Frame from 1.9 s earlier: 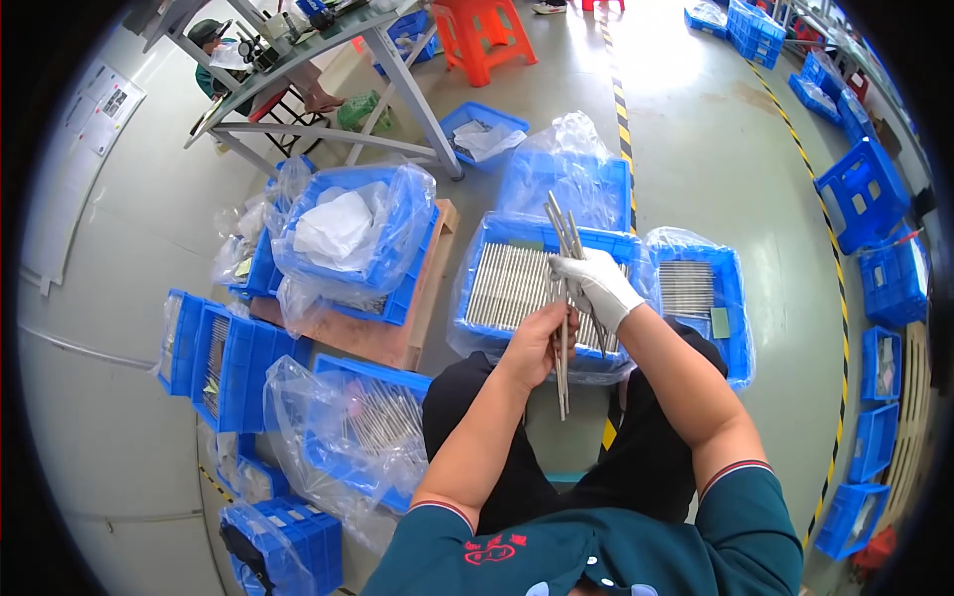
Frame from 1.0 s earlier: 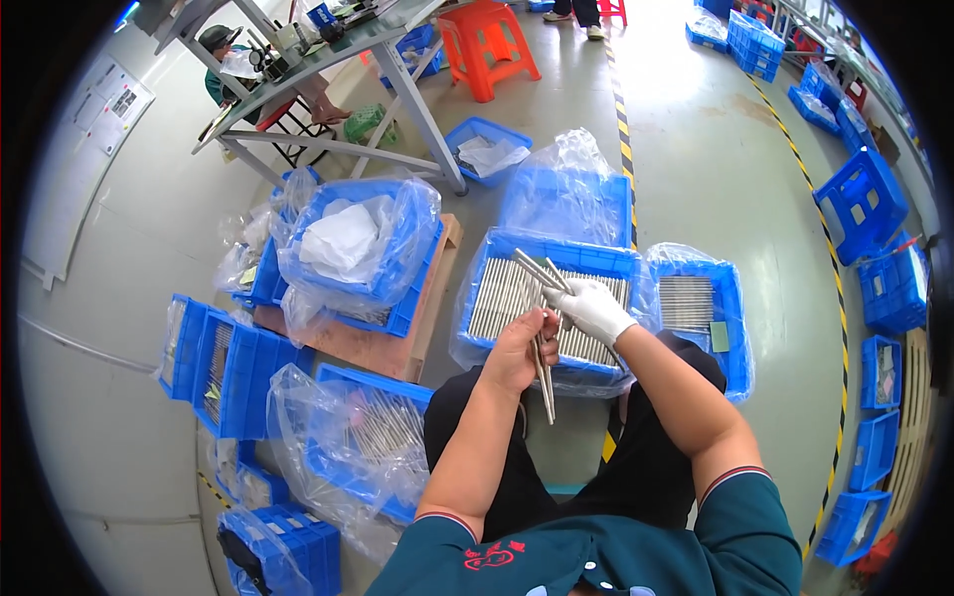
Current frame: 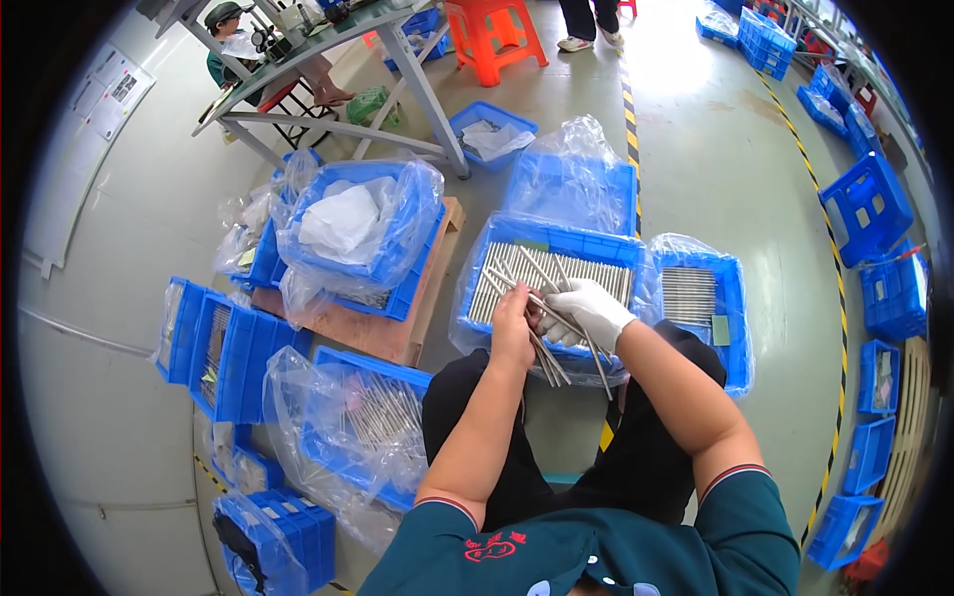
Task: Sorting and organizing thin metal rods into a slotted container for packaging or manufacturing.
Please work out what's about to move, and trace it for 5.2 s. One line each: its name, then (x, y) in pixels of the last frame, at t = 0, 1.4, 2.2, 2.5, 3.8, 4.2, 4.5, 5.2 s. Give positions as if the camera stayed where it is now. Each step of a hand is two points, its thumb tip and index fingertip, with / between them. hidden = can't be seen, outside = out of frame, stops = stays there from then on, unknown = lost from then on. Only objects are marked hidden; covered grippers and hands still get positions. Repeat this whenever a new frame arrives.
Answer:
left hand: (518, 283)/(534, 292) (527, 297)/(533, 320) (533, 294)/(554, 317) (507, 282)/(526, 292) (529, 287)/(544, 290) (526, 286)/(548, 290) (520, 286)/(538, 294) (543, 292)/(553, 312)
right hand: (549, 297)/(544, 307) (527, 261)/(529, 262) (541, 287)/(547, 302) (553, 279)/(565, 300) (542, 294)/(534, 289) (545, 291)/(533, 285) (537, 290)/(529, 292) (555, 259)/(554, 283)

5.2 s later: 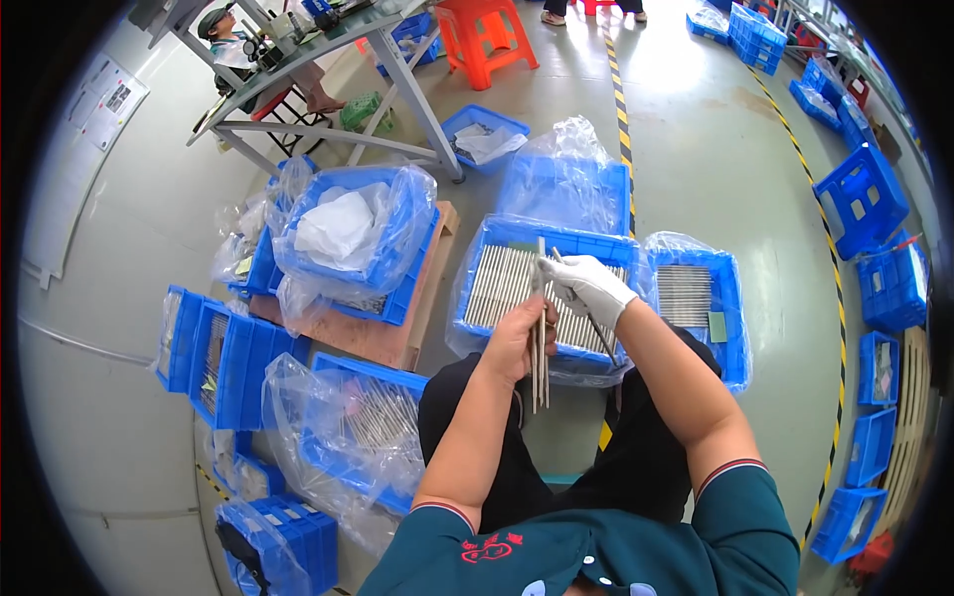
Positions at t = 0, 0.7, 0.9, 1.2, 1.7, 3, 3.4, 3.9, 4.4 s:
bunch of thin metal rods: (543, 317) (554, 326) (550, 340) (525, 325) (530, 321) (519, 321) (519, 317) (562, 330) (558, 333)
left hand: (535, 294)/(545, 313) (529, 294)/(552, 318) (528, 300)/(553, 322) (511, 288)/(531, 298) (526, 287)/(542, 292) (511, 287)/(527, 290) (514, 286)/(531, 295) (564, 311)/(573, 331) (544, 298)/(564, 318)
right hand: (546, 260)/(546, 284) (559, 255)/(565, 280) (543, 289)/(546, 295) (548, 299)/(551, 282) (547, 313)/(546, 264) (538, 306)/(539, 328) (540, 272)/(544, 295) (602, 206)/(601, 228) (549, 278)/(566, 287)

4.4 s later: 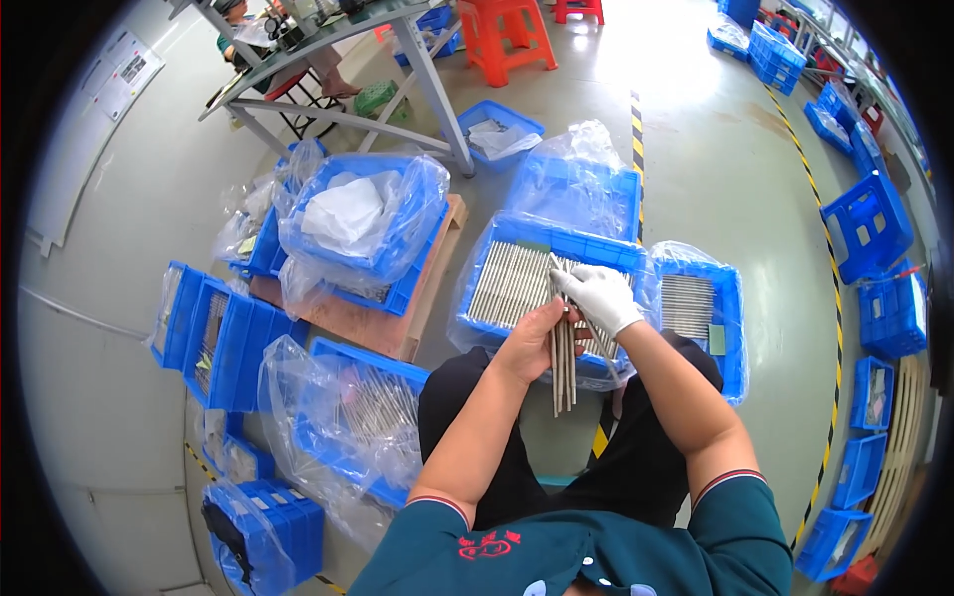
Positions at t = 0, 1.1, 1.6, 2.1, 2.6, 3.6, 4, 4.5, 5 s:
bunch of thin metal rods: (562, 334) (564, 284) (551, 298) (524, 278) (518, 291) (506, 292) hidden hidden hidden
left hand: (551, 298)/(568, 319) (581, 283)/(595, 296) (602, 310)/(603, 319) (566, 303)/(575, 311) (567, 305)/(578, 315) (567, 308)/(581, 319) (575, 315)/(587, 324) (571, 316)/(583, 325) (555, 308)/(566, 324)
right hand: (556, 279)/(572, 289) (585, 317)/(589, 317) (572, 305)/(574, 292) (524, 286)/(528, 283) (529, 292)/(518, 286) (510, 296)/(514, 297) (554, 253)/(547, 246) (546, 256)/(536, 251) (687, 249)/(685, 241)

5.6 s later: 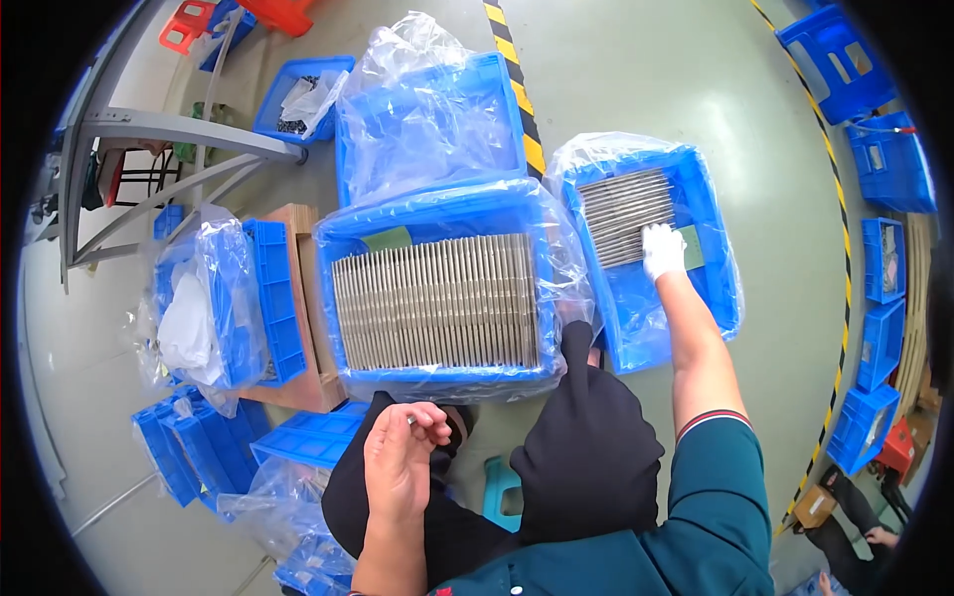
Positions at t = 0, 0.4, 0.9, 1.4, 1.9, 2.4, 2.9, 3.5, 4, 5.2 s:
bunch of thin metal rods: (634, 250) (636, 268) (635, 293) (600, 293) (363, 485) (357, 478) (344, 447) (368, 448) (442, 451) (355, 458)
left hand: (392, 415)/(424, 422) (393, 405)/(425, 414) (385, 418)/(417, 424) (250, 414)/(280, 412) (276, 395)/(302, 393) (303, 405)/(336, 401) (344, 406)/(369, 397) (398, 441)/(434, 454) (361, 444)/(391, 457) (279, 413)/(303, 397)
right hand: (650, 243)/(648, 238) (646, 274)/(645, 268) (639, 310)/(642, 309) (612, 279)/(618, 268) (399, 471)/(407, 451) (381, 456)/(386, 439) (357, 434)/(369, 420) (355, 374)/(385, 374) (438, 273)/(463, 293) (387, 452)/(398, 430)

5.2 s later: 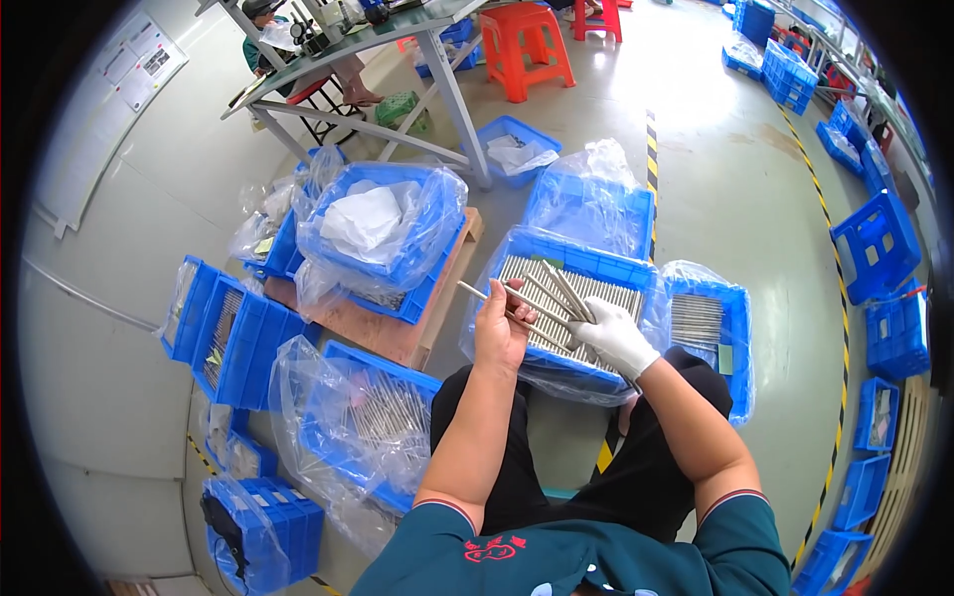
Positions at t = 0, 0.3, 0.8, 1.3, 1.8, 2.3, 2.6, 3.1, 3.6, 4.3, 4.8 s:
bunch of thin metal rods: (563, 313) (566, 306) (573, 305) (583, 299) (639, 285) (566, 307) (559, 319) (557, 323) (565, 323) (578, 320) (580, 345)
left hand: (494, 281)/(517, 283) (539, 293)/(560, 298) (551, 303)/(566, 309) (568, 310)/(576, 333) (566, 317)/(574, 339) (563, 318)/(572, 335) (526, 291)/(542, 303) (523, 291)/(547, 299) (548, 300)/(562, 305) (570, 311)/(577, 334) (571, 314)/(581, 338)
right hand: (576, 325)/(578, 324) (572, 311)/(574, 311) (565, 306)/(564, 307) (572, 289)/(579, 302) (646, 236)/(645, 253) (567, 291)/(570, 300) (585, 309)/(582, 315) (575, 321)/(579, 323) (566, 312)/(565, 309) (573, 281)/(571, 297) (605, 281)/(612, 284)

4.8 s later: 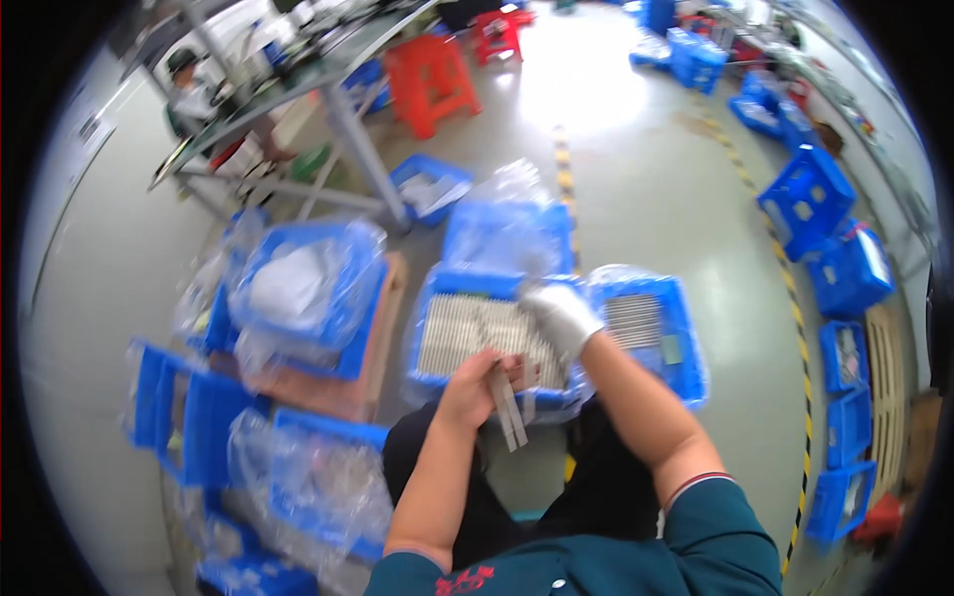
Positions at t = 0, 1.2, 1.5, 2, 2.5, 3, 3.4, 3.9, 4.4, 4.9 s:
bunch of thin metal rods: (514, 372) (473, 360) (466, 361) (459, 353) (447, 348) (498, 360) (490, 373) (473, 376) (463, 366) (462, 365)
left hand: (498, 345)/(513, 366) (447, 331)/(463, 338) (438, 329)/(451, 337) (432, 327)/(450, 328) (448, 327)/(462, 334) (500, 349)/(504, 368) (473, 341)/(489, 360) (451, 336)/(470, 348) (444, 329)/(457, 339) (439, 331)/(451, 344)
right hand: (527, 304)/(536, 306) (479, 347)/(478, 343) (480, 347)/(472, 361) (480, 352)/(477, 362) (497, 317)/(501, 322) (491, 302)/(494, 311) (519, 277)/(518, 300) (478, 333)/(491, 343) (474, 349)/(479, 358) (485, 352)/(478, 363)

